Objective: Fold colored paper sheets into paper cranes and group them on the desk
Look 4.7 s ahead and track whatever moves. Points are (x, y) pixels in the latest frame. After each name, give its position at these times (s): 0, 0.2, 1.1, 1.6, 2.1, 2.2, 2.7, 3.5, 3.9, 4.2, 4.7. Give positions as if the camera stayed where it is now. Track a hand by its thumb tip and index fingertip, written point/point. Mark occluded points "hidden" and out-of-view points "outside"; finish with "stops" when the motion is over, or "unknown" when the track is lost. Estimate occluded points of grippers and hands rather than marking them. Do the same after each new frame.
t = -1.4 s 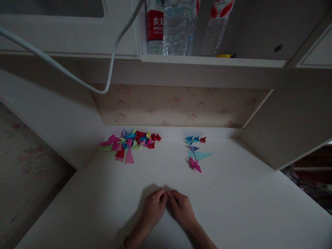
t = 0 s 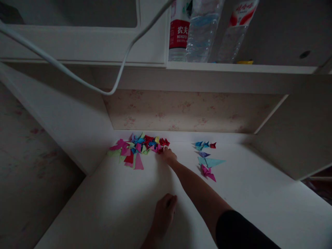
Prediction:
red origami boat: (160, 147) (160, 147) (161, 150) (170, 165) (184, 198) (184, 201) (186, 200) (183, 197) stops
left hand: (176, 196)/(175, 207) (176, 196)/(175, 208) (178, 196)/(177, 209) (171, 191)/(172, 197) (179, 197)/(178, 195) (178, 197)/(178, 197) (180, 200)/(180, 204) (176, 196)/(176, 202) stops
right hand: (162, 153)/(165, 149) (162, 152)/(165, 150) (161, 153)/(161, 152) (175, 166)/(172, 163) (190, 199)/(189, 194) (189, 198)/(188, 193) (192, 196)/(190, 192) (191, 197)/(188, 204) stops

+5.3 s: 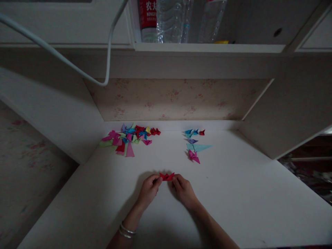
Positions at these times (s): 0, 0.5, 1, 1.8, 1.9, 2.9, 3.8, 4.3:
red origami boat: (167, 177) (167, 177) (167, 177) (167, 177) (167, 177) (166, 177) (167, 178) (183, 170)
right hand: (174, 178)/(172, 183) (174, 177)/(172, 183) (174, 178)/(172, 183) (174, 178)/(171, 183) (174, 178)/(171, 183) (174, 177)/(171, 182) (174, 177)/(171, 179) (190, 169)/(187, 171)

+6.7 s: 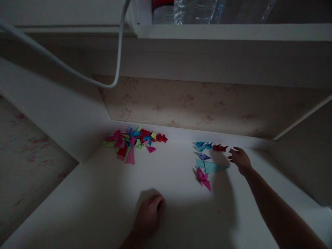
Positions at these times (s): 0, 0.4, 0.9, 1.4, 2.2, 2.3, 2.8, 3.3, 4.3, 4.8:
left hand: (163, 202)/(166, 207) (163, 203)/(165, 211) (160, 210)/(167, 211) (160, 212)/(167, 212) (159, 212)/(166, 212) (159, 212)/(167, 212) (159, 200)/(162, 203) (133, 160)/(128, 157) unknown
right hand: (231, 150)/(232, 147) (205, 189)/(201, 185) (163, 211)/(157, 209) (163, 213)/(157, 210) (163, 213)/(157, 210) (163, 213)/(158, 210) (164, 212)/(159, 204) (163, 213)/(158, 212) (163, 216)/(157, 215) (162, 216)/(157, 217)

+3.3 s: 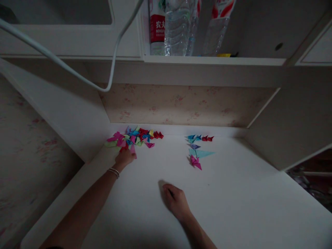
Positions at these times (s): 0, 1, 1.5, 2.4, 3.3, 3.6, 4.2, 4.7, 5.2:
pink paper airplane: (132, 149) (132, 150) (132, 150) (154, 167) (167, 178) (166, 177) (168, 178) (167, 181) (167, 180)
right hand: (166, 188)/(162, 189) (166, 190)/(161, 191) (166, 190)/(161, 192) (173, 183)/(172, 177) (177, 180)/(174, 186) (177, 180)/(175, 186) (179, 180)/(177, 181) (180, 180)/(178, 181) (178, 180)/(176, 186)

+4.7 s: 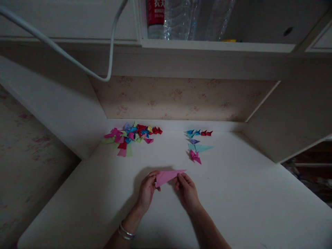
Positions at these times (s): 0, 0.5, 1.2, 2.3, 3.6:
pink paper airplane: (167, 176) (167, 175) (167, 176) (199, 177) (207, 146)
left hand: (156, 176)/(160, 173) (159, 175)/(157, 168) (159, 175)/(161, 175) (189, 176)/(185, 181) (202, 147)/(200, 146)
right hand: (180, 175)/(178, 176) (179, 174)/(177, 181) (178, 175)/(176, 181) (211, 179)/(209, 188) (205, 177)/(201, 185)

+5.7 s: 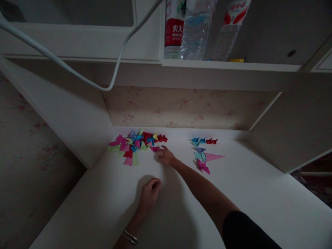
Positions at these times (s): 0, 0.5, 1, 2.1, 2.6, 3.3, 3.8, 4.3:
magenta origami boat: (155, 149) (155, 149) (153, 148) (172, 186) (173, 186) (171, 185) stops
left hand: (161, 181)/(161, 184) (161, 181)/(163, 183) (160, 182)/(163, 185) (167, 185)/(168, 180) (169, 187)/(170, 188) (165, 185)/(165, 183) (167, 183)/(168, 183) (168, 183)/(169, 182)
right hand: (160, 156)/(158, 153) (156, 153)/(156, 150) (152, 154)/(151, 150) (178, 187)/(180, 187) (181, 185)/(183, 185) (176, 188)/(178, 187) (178, 185)/(175, 186) (178, 185)/(175, 186)

